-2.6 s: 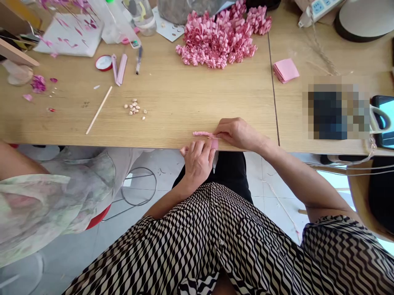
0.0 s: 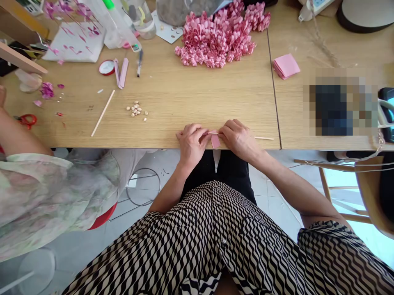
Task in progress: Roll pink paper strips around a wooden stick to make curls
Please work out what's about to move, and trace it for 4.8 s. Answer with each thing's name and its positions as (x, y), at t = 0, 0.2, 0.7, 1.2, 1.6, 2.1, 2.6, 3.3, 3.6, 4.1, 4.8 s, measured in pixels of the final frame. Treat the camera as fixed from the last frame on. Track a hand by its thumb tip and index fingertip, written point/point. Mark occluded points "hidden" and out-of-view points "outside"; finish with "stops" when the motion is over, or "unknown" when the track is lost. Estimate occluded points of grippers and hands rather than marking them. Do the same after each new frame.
pink paper strip, partly curled: (214, 138) (213, 140) (213, 139) (211, 137) (211, 136) (208, 134) (206, 134) (209, 136) stops
thin wooden stick: (257, 138) (258, 136) (263, 137) (259, 132) (258, 131) (254, 136) (247, 134) (253, 142) stops
left hand: (212, 133)/(209, 132) (210, 133)/(209, 133) (209, 132)/(209, 133) (208, 133)/(207, 131) (202, 135)/(202, 131) (211, 154)/(213, 151) (212, 153)/(213, 151) (211, 154)/(213, 151) (211, 154)/(214, 149) (211, 152)/(212, 146) (213, 150)/(211, 140)
right hand: (222, 132)/(220, 136) (225, 130)/(223, 135) (229, 131)/(227, 134) (226, 130)/(224, 131) (224, 132)/(223, 135) (220, 140)/(222, 144) (218, 141)/(216, 146) (221, 145)/(220, 150) (220, 144)/(220, 150) (222, 145)/(220, 150) (221, 143)/(217, 147)

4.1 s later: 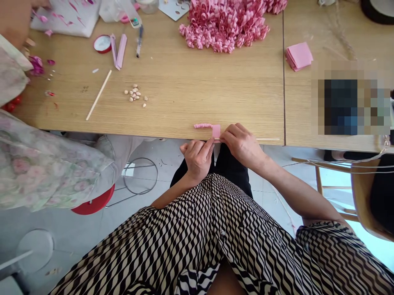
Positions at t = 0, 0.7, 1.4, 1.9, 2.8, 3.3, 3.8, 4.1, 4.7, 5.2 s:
thin wooden stick: (259, 139) (258, 137) (261, 137) (259, 133) (258, 129) stops
left hand: (213, 144)/(214, 138) (215, 142)/(214, 132) (219, 142)/(214, 131) (220, 143)/(215, 130) (219, 144)/(215, 130) (217, 146)/(215, 134) (219, 141)/(215, 130) stops
right hand: (225, 137)/(223, 143) (224, 135)/(219, 139) (226, 134)/(220, 136) (226, 133)/(220, 135) (224, 131)/(219, 134) stops

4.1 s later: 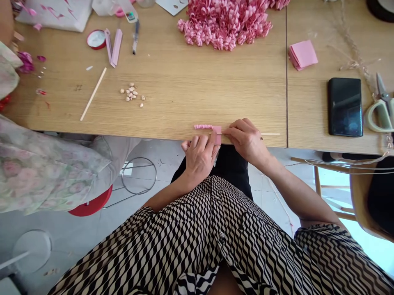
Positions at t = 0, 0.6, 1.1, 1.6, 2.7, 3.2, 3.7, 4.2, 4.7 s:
pink paper strip, partly curled: (212, 129) (213, 128) (213, 128) (213, 127) (214, 128) (213, 128) (215, 135) stops
left hand: (220, 146)/(216, 132) (219, 144)/(216, 131) (219, 145)/(217, 132) (219, 143)/(216, 131) (215, 140)/(216, 129) (215, 141)/(215, 131) (211, 133)/(214, 126) (216, 129)/(215, 128) (218, 128)/(216, 128)

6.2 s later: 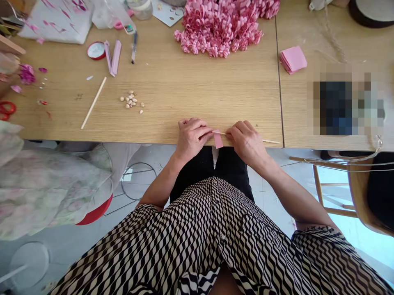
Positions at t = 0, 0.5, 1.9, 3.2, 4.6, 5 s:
pink paper strip, partly curled: (217, 138) (216, 137) (213, 139) (209, 132) stops
left hand: (216, 132)/(212, 132) (216, 132)/(212, 131) (211, 133)/(212, 132) (209, 151)/(211, 147) (209, 150)/(212, 145) (209, 149)/(213, 144)
right hand: (233, 133)/(227, 136) (235, 132)/(231, 135) (229, 133)/(226, 135) (228, 141)/(225, 146) stops

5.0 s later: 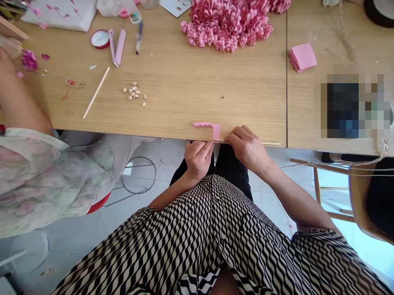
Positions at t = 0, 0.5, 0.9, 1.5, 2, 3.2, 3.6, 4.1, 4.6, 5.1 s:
left hand: (211, 145)/(215, 140) (214, 145)/(215, 137) (218, 143)/(216, 133) (220, 146)/(215, 132) (219, 145)/(214, 133) (218, 143)/(214, 132) (218, 140)/(214, 129) (219, 142)/(216, 130) (219, 140)/(216, 128) (219, 139)/(216, 126)
right hand: (232, 139)/(228, 145) (231, 139)/(228, 144) (232, 136)/(225, 138) (229, 136)/(223, 137) (227, 136)/(223, 137) (230, 135)/(224, 136) (230, 136)/(223, 137) (232, 132)/(224, 134) (229, 132)/(224, 133) (230, 130)/(225, 133)

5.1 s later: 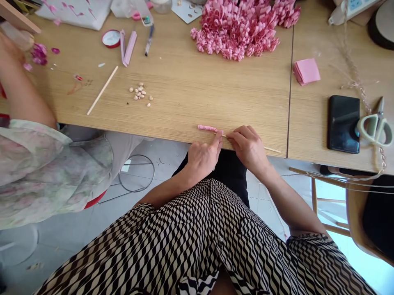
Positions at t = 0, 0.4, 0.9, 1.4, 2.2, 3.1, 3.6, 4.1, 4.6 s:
pink paper strip, partly curled: (214, 129) (213, 131) (214, 131) (213, 131) (212, 130) (218, 140) stops
left hand: (220, 145)/(218, 132) (220, 144)/(218, 131) (216, 147)/(214, 134) (223, 149)/(216, 133) (219, 146)/(216, 131) (221, 132)/(218, 133) stops

